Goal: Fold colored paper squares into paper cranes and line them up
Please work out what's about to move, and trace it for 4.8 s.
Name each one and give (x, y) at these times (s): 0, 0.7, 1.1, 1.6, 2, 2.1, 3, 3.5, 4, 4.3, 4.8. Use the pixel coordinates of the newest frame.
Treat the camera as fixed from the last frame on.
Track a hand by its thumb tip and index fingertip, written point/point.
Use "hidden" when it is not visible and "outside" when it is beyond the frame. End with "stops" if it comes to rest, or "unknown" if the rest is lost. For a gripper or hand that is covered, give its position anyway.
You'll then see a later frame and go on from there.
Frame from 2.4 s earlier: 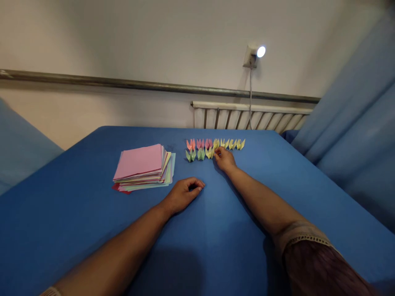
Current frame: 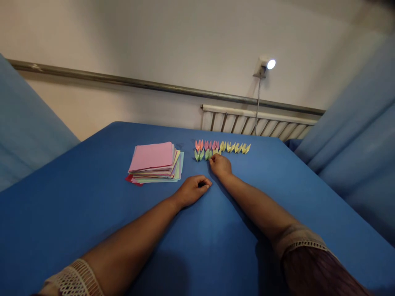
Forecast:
pink paper square: (152, 156) (152, 156) (152, 156) (152, 156) (157, 153) (156, 153) (156, 151) (150, 145) (208, 176) (219, 186) (217, 184)
left hand: (209, 187)/(212, 187) (209, 187)/(212, 188) (209, 187)/(211, 188) (209, 185)/(212, 187) (168, 163)/(164, 153) (163, 167)/(159, 157) (159, 164)/(154, 166) (144, 150)/(141, 150) (201, 170)/(195, 167) (215, 184)/(210, 176) (207, 188)/(208, 189)
right hand: (210, 159)/(211, 160) (211, 158)/(211, 159) (211, 158)/(211, 159) (214, 185)/(210, 183) (212, 187)/(208, 187) (212, 188)/(208, 188) (212, 188)/(208, 187) (212, 188)/(208, 188) (237, 162)/(216, 167) (231, 174)/(228, 173) (234, 186)/(231, 173)

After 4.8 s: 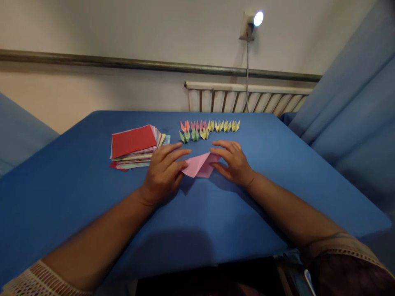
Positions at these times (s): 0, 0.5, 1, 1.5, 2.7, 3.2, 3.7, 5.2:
left hand: (186, 169)/(187, 170) (190, 176)/(195, 176) (189, 172)/(190, 165) (192, 168)/(188, 161) (191, 160)/(188, 164) (192, 162)/(189, 165) (192, 162)/(189, 166) (189, 164)/(188, 156)
right hand: (215, 165)/(211, 152) (215, 167)/(205, 158) (212, 165)/(210, 167) (212, 166)/(218, 164) (207, 165)/(206, 161) (207, 163)/(210, 167) (208, 162)/(212, 167) (201, 178)/(196, 169)

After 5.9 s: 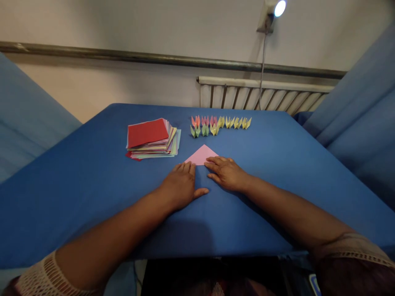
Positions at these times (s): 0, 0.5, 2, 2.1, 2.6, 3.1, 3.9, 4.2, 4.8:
pink paper square: (203, 156) (203, 155) (205, 154) (207, 155) (205, 156) (205, 158) (210, 161) (211, 166) (212, 166)
left hand: (207, 190)/(195, 166) (216, 185)/(210, 161) (216, 180)/(212, 159) (214, 179)/(208, 159) (200, 166)/(198, 150) (199, 166)/(197, 149) (197, 168)/(202, 169) (197, 168)/(202, 172) (201, 174)/(206, 170)
right hand: (209, 176)/(204, 164) (210, 175)/(204, 163) (210, 171)/(207, 164) (213, 167)/(212, 164) (214, 163)/(219, 155) (212, 166)/(216, 152) (220, 155)/(219, 147) (218, 157)/(220, 136) (224, 159)/(218, 157)

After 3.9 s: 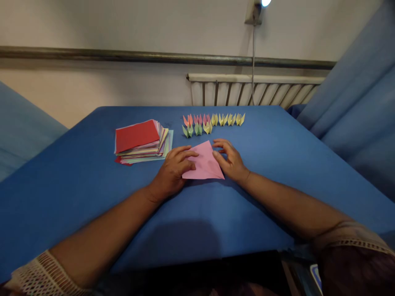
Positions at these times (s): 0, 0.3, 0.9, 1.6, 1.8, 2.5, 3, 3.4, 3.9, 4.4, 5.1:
left hand: (191, 170)/(196, 171) (191, 170)/(196, 174) (195, 176)/(201, 172) (194, 163)/(191, 156) (193, 163)/(191, 153) (194, 162)/(193, 162) (192, 161)/(191, 163) (190, 160)/(191, 159) (191, 163)/(192, 156) (208, 182)/(205, 161) (213, 186)/(205, 161)
right hand: (214, 155)/(212, 147) (212, 157)/(213, 135) (219, 158)/(213, 157) (214, 158)/(218, 149) (213, 161)/(219, 153) (210, 161)/(210, 152) (211, 158)/(219, 165) (212, 158)/(216, 164) (214, 161)/(213, 151) (207, 180)/(200, 170) (207, 180)/(201, 170)

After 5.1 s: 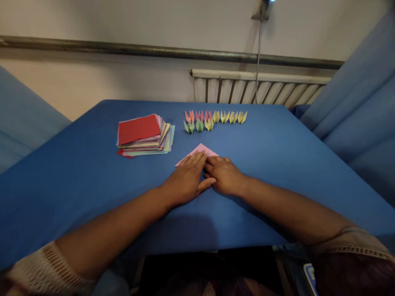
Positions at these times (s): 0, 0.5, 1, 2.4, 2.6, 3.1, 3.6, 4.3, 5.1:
left hand: (211, 182)/(204, 158) (213, 185)/(207, 160) (210, 181)/(207, 160) (211, 184)/(207, 160) (211, 184)/(207, 159) (211, 185)/(207, 159) (210, 186)/(204, 161) (196, 183)/(179, 171) (207, 178)/(201, 155)
right hand: (206, 176)/(200, 166) (232, 170)/(230, 171) (219, 156)/(218, 154) (202, 179)/(203, 157) (202, 179)/(202, 157) unknown

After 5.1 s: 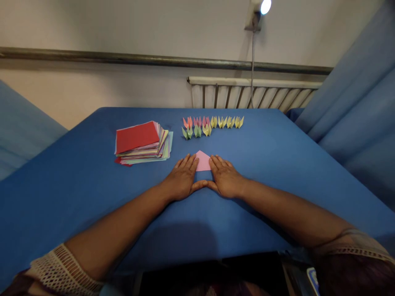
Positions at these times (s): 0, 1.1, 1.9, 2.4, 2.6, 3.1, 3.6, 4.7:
pink paper square: (202, 161) (203, 162) (202, 158) (208, 160) (211, 160) (211, 163) (209, 166) (209, 163)
left hand: (207, 183)/(200, 160) (198, 169)/(194, 149) (194, 159)/(193, 155) (198, 167)/(190, 146) (204, 189)/(207, 157) (196, 177)/(208, 162) (197, 176)/(202, 174) (200, 173)/(205, 170)
right hand: (203, 183)/(208, 161) (212, 171)/(211, 156) (213, 160)/(216, 147) (218, 155)/(220, 146) (219, 156)/(221, 145) (223, 162)/(223, 148) (220, 162)/(215, 146) (214, 165)/(220, 156)

